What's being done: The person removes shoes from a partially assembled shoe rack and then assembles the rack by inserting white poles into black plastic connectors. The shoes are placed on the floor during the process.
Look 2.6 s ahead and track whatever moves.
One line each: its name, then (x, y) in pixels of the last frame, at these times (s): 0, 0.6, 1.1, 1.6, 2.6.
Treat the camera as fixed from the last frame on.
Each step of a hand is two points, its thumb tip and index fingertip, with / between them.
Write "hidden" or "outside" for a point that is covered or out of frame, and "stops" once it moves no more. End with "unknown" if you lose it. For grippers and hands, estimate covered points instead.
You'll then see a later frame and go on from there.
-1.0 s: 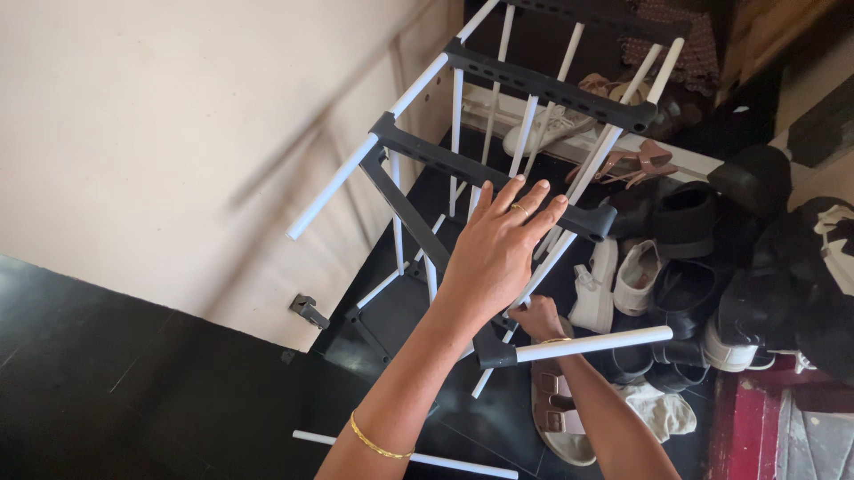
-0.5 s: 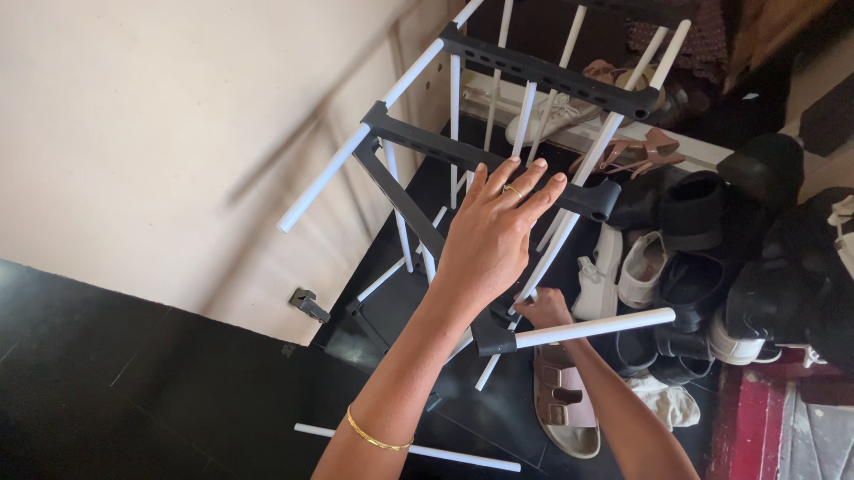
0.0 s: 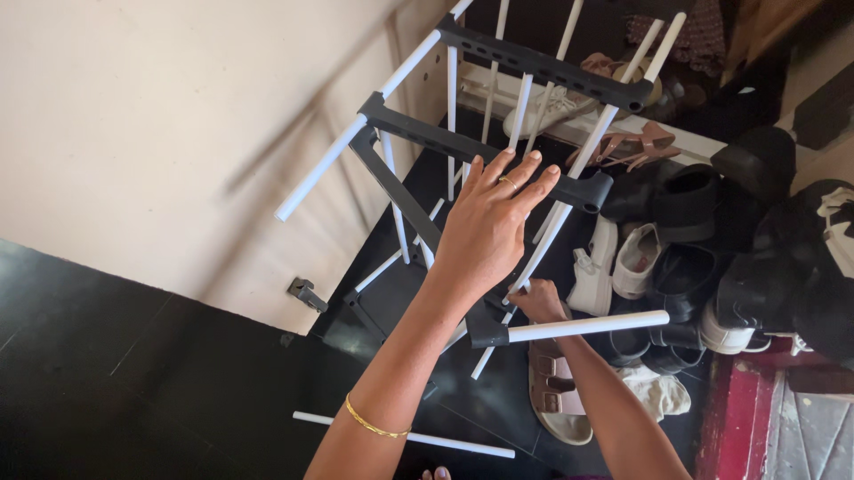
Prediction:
left hand: (515, 211)/(556, 168) (509, 227)/(549, 184) (518, 198)/(552, 150) (520, 202)/(557, 155) (516, 209)/(553, 160)
right hand: (511, 296)/(512, 288) (505, 296)/(512, 293) (519, 279)/(525, 271) (512, 290)/(519, 284) (513, 284)/(520, 280)

